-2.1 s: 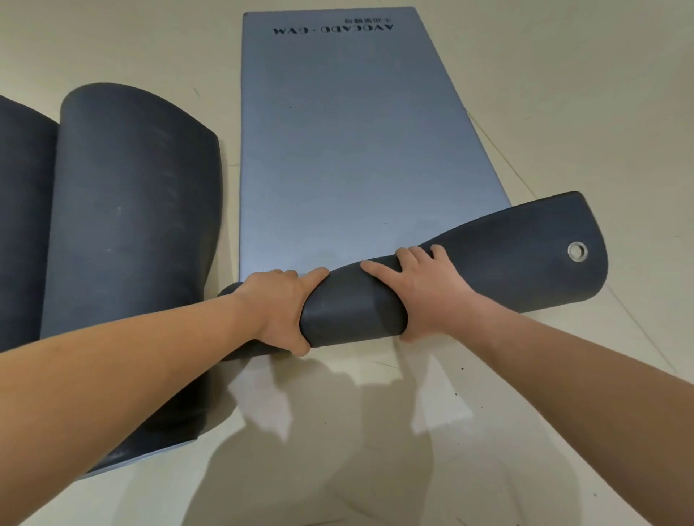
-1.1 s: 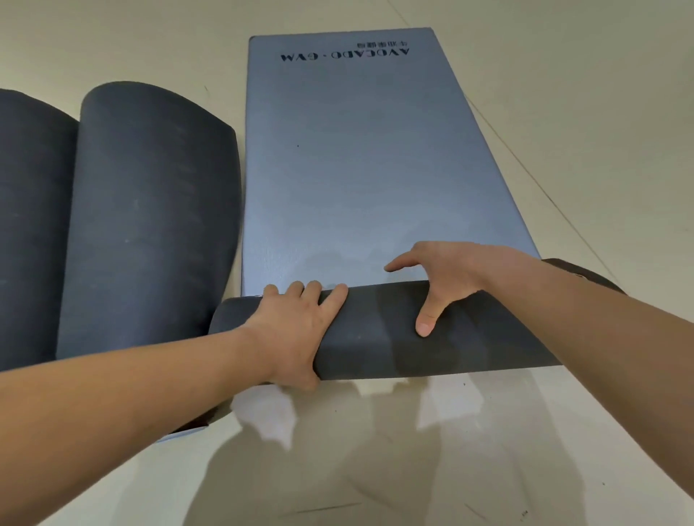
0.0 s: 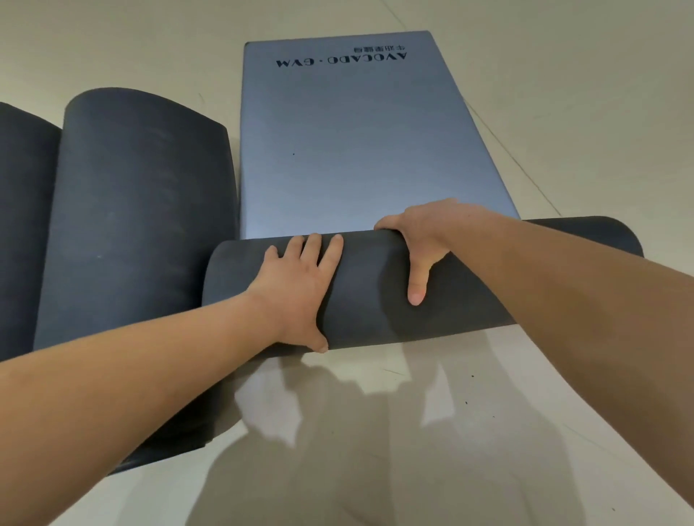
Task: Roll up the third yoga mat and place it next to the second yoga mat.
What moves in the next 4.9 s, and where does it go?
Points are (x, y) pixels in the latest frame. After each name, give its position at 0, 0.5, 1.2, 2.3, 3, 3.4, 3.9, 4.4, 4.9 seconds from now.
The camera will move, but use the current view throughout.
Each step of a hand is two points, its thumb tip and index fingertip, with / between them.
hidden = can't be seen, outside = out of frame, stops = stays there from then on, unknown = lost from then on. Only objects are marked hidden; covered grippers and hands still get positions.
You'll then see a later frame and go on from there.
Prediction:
black and blue-gray yoga mat: (380, 239) (376, 229) (387, 269) (393, 254) (409, 279) (411, 260) (407, 246) (420, 314) (441, 316)
left hand: (331, 346)/(340, 232) (325, 325)/(333, 224) (322, 362)/(347, 299) (306, 348)/(326, 250) (301, 345)/(339, 282) (315, 301)/(319, 217) (304, 315)/(320, 223) (299, 379)/(335, 320) (306, 330)/(315, 264)
right hand: (408, 312)/(375, 237) (414, 332)/(392, 217) (461, 350)/(411, 286) (404, 355)/(374, 235) (412, 346)/(391, 235) (422, 344)/(385, 223) (399, 326)/(386, 209) (441, 392)/(406, 295) (425, 406)/(386, 271)

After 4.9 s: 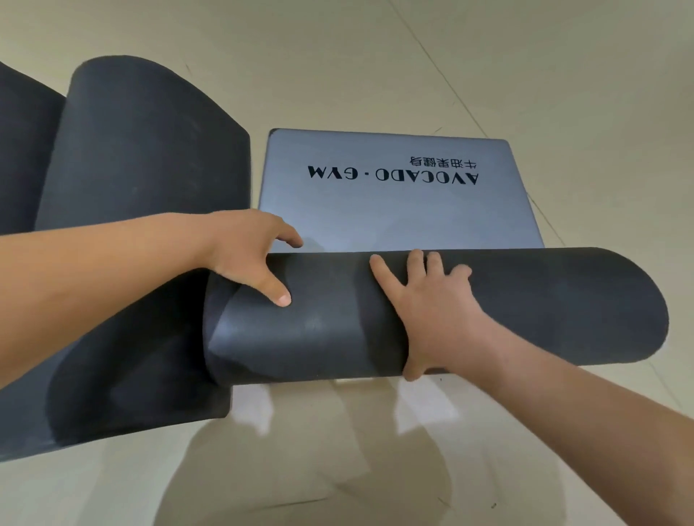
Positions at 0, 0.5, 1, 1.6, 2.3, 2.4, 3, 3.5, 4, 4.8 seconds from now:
black and blue-gray yoga mat: (423, 293) (421, 261) (422, 250) (440, 295) (422, 252) (431, 263) (424, 251) (378, 225) (324, 210) (307, 211)
left hand: (291, 301)/(302, 240) (316, 337)/(333, 226) (313, 297)/(333, 224) (319, 279)/(317, 218) (293, 300)/(319, 220) (302, 314)/(324, 249) (350, 314)/(350, 293) (331, 320)/(326, 242) (309, 275)/(288, 246) (326, 243)/(291, 257)
right hand: (404, 378)/(373, 248) (391, 302)/(372, 187) (404, 311)/(383, 212) (413, 362)/(380, 233) (401, 310)/(382, 207) (417, 310)/(385, 211) (408, 232)/(469, 184) (388, 240)/(406, 240) (291, 222)/(366, 196) (331, 242)/(359, 229)

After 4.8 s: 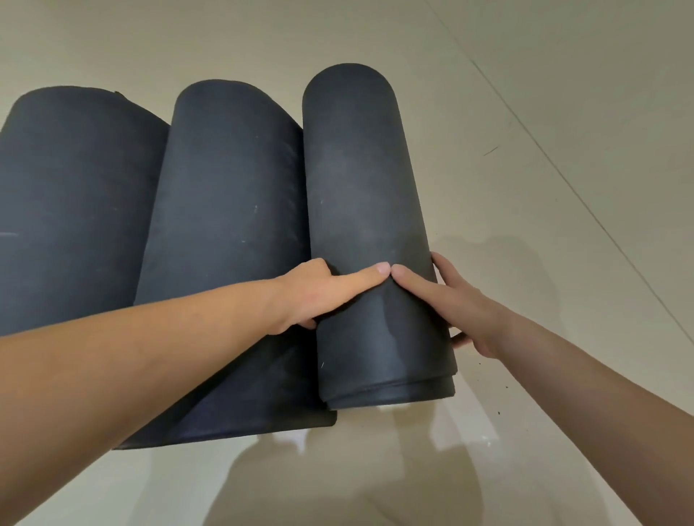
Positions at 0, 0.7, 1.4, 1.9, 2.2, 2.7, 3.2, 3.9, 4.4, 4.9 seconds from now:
black and blue-gray yoga mat: (371, 233) (383, 232) (381, 235) (388, 241) (389, 243) (399, 238) (386, 244) (391, 247) (403, 241) (386, 242)
left hand: (392, 266)/(351, 276) (364, 241)/(342, 223) (368, 239)/(343, 248) (428, 263)/(360, 250) (393, 264)/(351, 242) (417, 251)/(360, 219) (432, 263)/(354, 229) (339, 281)/(326, 290) (402, 279)/(370, 271) (404, 278)/(349, 264)
right hand: (395, 265)/(418, 251) (452, 268)/(433, 292) (440, 261)/(419, 285) (437, 274)/(424, 287) (427, 294)/(456, 268) (436, 279)/(422, 297) (447, 268)/(443, 288) (448, 282)/(461, 276) (439, 276)/(446, 278) (416, 305)/(443, 266)

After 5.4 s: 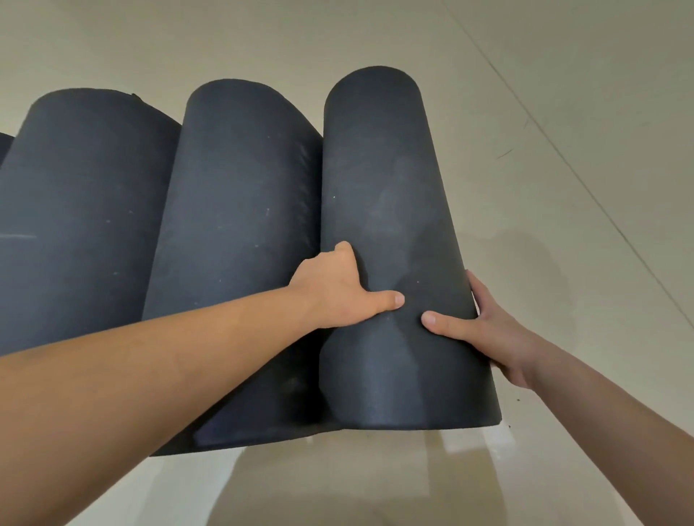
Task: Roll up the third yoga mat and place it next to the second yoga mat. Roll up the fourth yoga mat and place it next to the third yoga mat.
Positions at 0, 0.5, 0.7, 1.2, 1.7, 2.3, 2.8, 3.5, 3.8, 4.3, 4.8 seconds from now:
black and blue-gray yoga mat: (396, 249) (382, 248) (380, 245) (379, 241) (370, 259) stops
left hand: (404, 299)/(352, 270) (411, 260)/(356, 238) (435, 254)/(356, 212) (421, 265)/(331, 204) (367, 223)/(351, 214) unknown
right hand: (415, 332)/(434, 272) (376, 323)/(435, 244) (358, 327)/(418, 239) (394, 308)/(440, 243) (465, 273)/(475, 272) unknown

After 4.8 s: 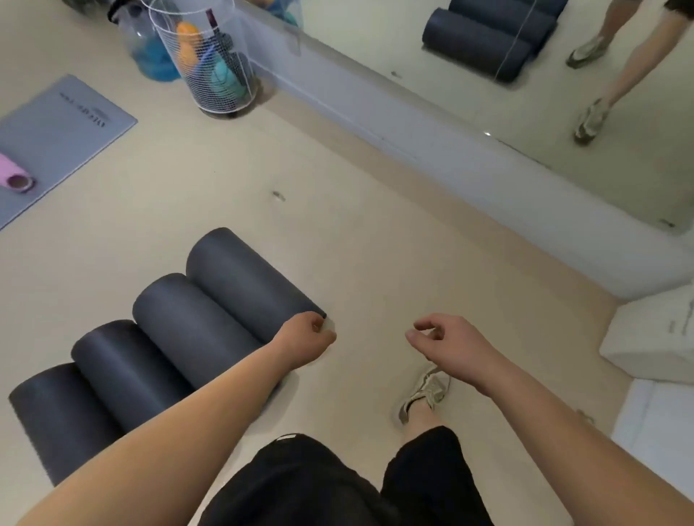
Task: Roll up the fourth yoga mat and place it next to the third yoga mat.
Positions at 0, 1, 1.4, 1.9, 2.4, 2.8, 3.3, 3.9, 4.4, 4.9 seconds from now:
black and blue-gray yoga mat: (252, 284) (252, 284) (272, 293) (285, 284) (309, 280) (346, 271) (372, 270) (453, 281) (500, 277) (512, 282)
left hand: (332, 334)/(325, 332) (265, 307)/(256, 318) (272, 305)/(247, 308) (279, 292)/(274, 299) (303, 286)/(299, 282) (360, 265)/(348, 259) (378, 266)/(356, 260) (433, 284)/(461, 269) (483, 288)/(507, 273) (469, 264)/(460, 239)
right hand: (407, 329)/(412, 323) (290, 300)/(291, 283) (300, 299)/(303, 278) (305, 283)/(307, 275) (331, 297)/(334, 277) (357, 269)/(355, 245) (396, 253)/(396, 256) (445, 293)/(435, 297) (518, 283)/(491, 281) (514, 283)/(500, 289)

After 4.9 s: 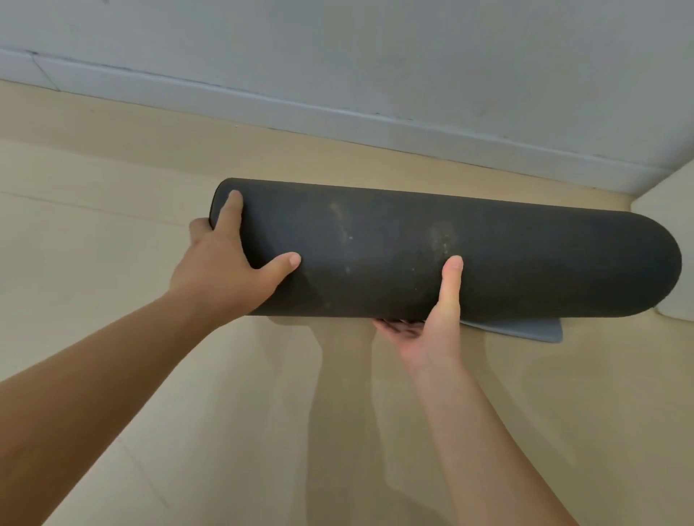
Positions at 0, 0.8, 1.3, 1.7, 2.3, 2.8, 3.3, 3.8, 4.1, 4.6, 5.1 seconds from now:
black and blue-gray yoga mat: (439, 255) (501, 183) (512, 157) (510, 155) (510, 155) hidden hidden hidden hidden hidden hidden
left hand: (295, 257)/(237, 190) (350, 178)/(335, 114) (371, 191)/(358, 133) (370, 224)/(354, 164) (39, 418)/(27, 338) outside unknown
right hand: (446, 255)/(421, 284) (473, 185)/(469, 214) (483, 145)/(477, 193) (480, 145)/(470, 193) (53, 340)/(84, 344) outside outside outside outside outside outside

